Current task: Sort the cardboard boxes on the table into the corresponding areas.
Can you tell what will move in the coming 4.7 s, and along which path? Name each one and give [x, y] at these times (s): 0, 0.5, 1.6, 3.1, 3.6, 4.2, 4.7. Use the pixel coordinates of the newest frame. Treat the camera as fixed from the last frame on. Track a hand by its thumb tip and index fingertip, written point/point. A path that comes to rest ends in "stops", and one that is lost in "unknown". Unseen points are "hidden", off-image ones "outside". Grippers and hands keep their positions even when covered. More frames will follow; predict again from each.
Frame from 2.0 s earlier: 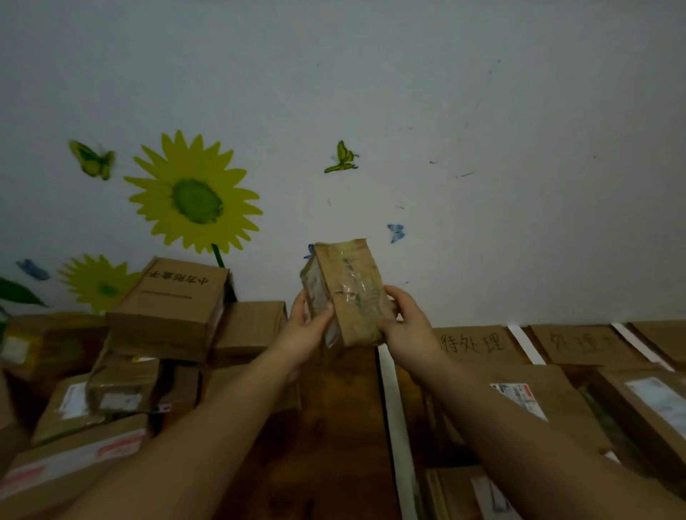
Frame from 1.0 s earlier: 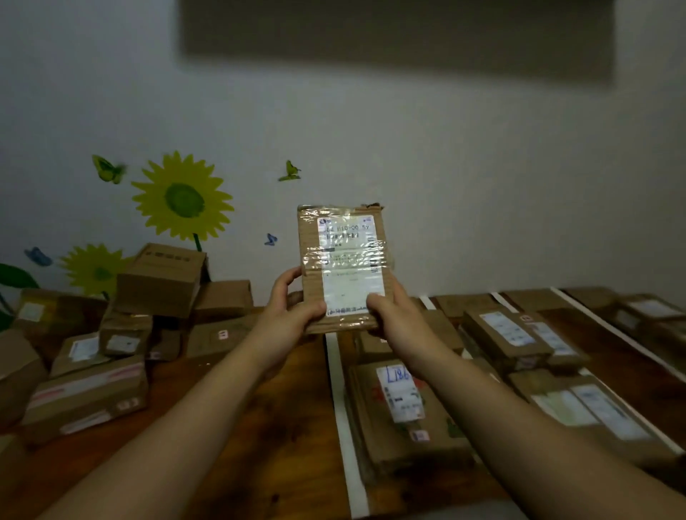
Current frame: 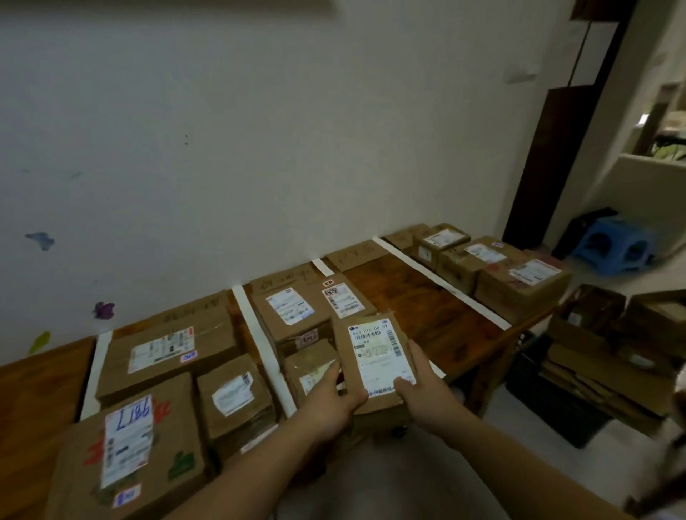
small taped box with pale green-white label: [375, 362] [383, 351] hidden hidden hidden hidden [365, 343]
left hand: [369, 387]/[354, 351] [359, 365]/[347, 346] outside outside outside outside outside
right hand: [394, 374]/[399, 335] [403, 345]/[398, 324] [98, 428]/[104, 396] outside outside outside outside

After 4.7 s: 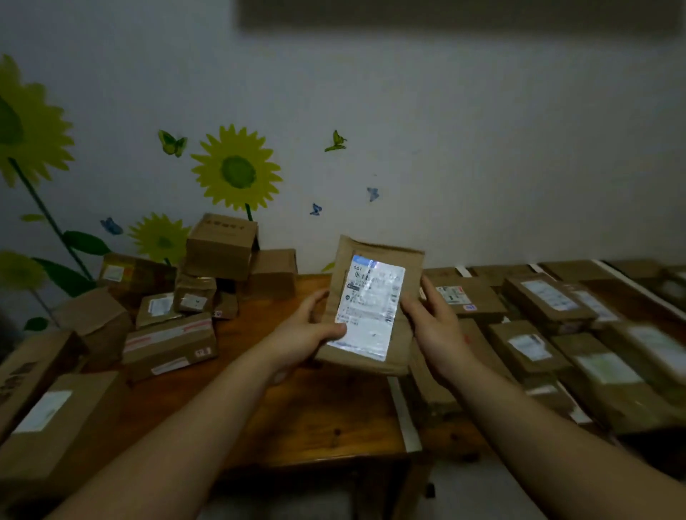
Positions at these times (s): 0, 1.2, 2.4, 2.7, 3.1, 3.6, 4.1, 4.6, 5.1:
flat box with blue-cornered label: [371, 306] outside [639, 311] [615, 304] [610, 295] stops
rectangular box with barcode label and handwriting: [59, 423] [59, 423] [59, 423] [59, 423] [59, 423] [59, 423] [59, 423] [59, 423] [86, 433]
left hand: [345, 327]/[331, 287] outside [627, 326]/[602, 305] [625, 326]/[600, 306] [628, 285]/[602, 270] [529, 331]/[484, 304] [337, 363]/[292, 340] [151, 396]/[107, 379] [37, 458]/outside
right hand: [397, 293]/[409, 265] outside [678, 326]/[663, 302] [652, 315]/[637, 294] [643, 282]/[623, 263] [559, 304]/[528, 285] [382, 305]/[364, 287] [238, 335]/[228, 317] [103, 387]/[107, 376]

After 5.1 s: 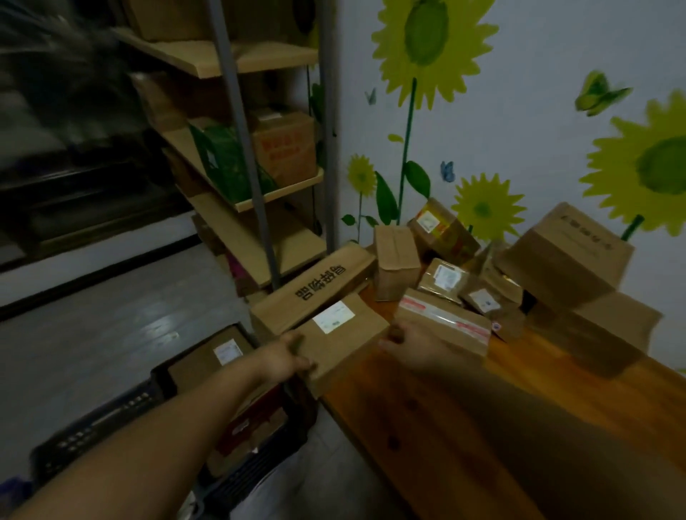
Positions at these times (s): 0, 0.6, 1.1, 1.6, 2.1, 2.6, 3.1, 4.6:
rectangular box with barcode label and handwriting: [338, 339] [364, 384] [493, 381] outside hidden hidden hidden hidden
left hand: [315, 362]/[298, 329] [332, 343]/[325, 353] [420, 379]/[423, 347] outside unknown
right hand: [377, 339]/[382, 326] [391, 361]/[395, 347] [544, 452]/[582, 449] unknown

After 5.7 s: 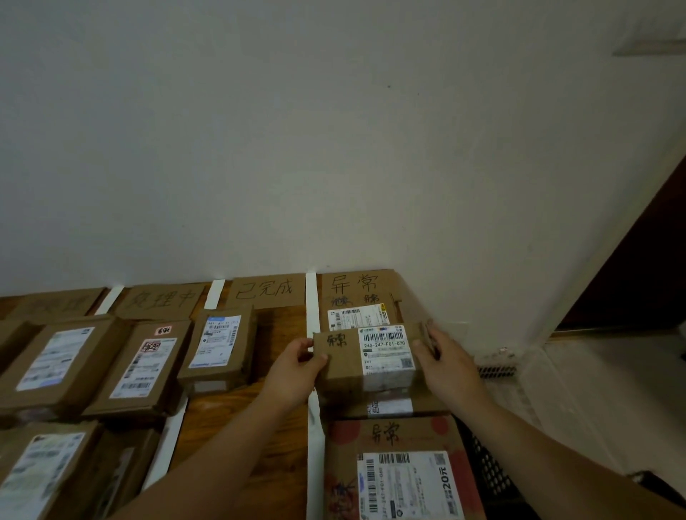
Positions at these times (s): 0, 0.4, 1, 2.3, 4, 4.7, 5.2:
rectangular box with barcode label and handwriting: [372, 360] [379, 369] [391, 359] stops
left hand: [324, 350]/[316, 335] [331, 358]/[320, 325] [197, 370]/[198, 334] outside outside outside outside
right hand: [414, 337]/[416, 324] [424, 348]/[431, 332] [260, 344]/[274, 329] outside outside outside outside

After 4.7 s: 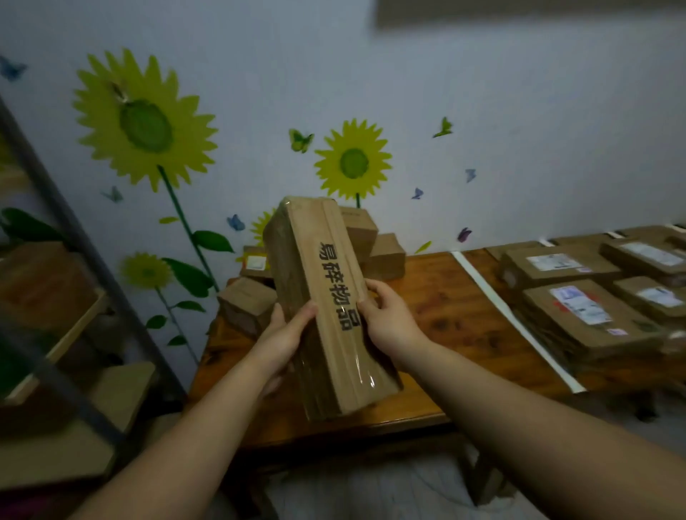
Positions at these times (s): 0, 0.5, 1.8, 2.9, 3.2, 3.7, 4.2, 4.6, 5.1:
long box printed with fragile characters: [330, 306] [652, 296] outside outside outside outside outside outside outside
left hand: [316, 299]/[295, 291] [599, 274]/[567, 270] outside outside outside outside outside outside outside
right hand: [356, 292]/[353, 280] [653, 266]/[603, 288] outside outside outside outside outside outside outside

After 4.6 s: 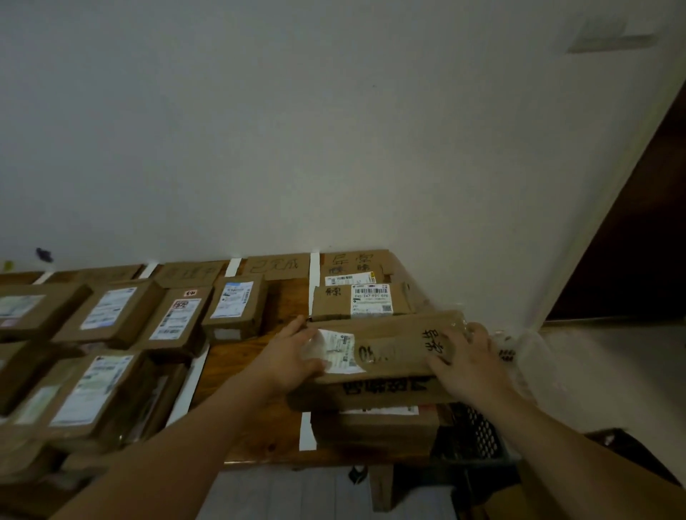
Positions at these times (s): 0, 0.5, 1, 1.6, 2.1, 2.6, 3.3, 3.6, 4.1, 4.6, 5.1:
long box printed with fragile characters: [381, 359] [393, 347] stops
left hand: [328, 359]/[318, 321] [144, 363]/[138, 326] outside outside outside outside outside outside outside outside outside
right hand: [425, 349]/[441, 327] [279, 315]/[304, 291] outside outside outside outside outside outside outside outside outside

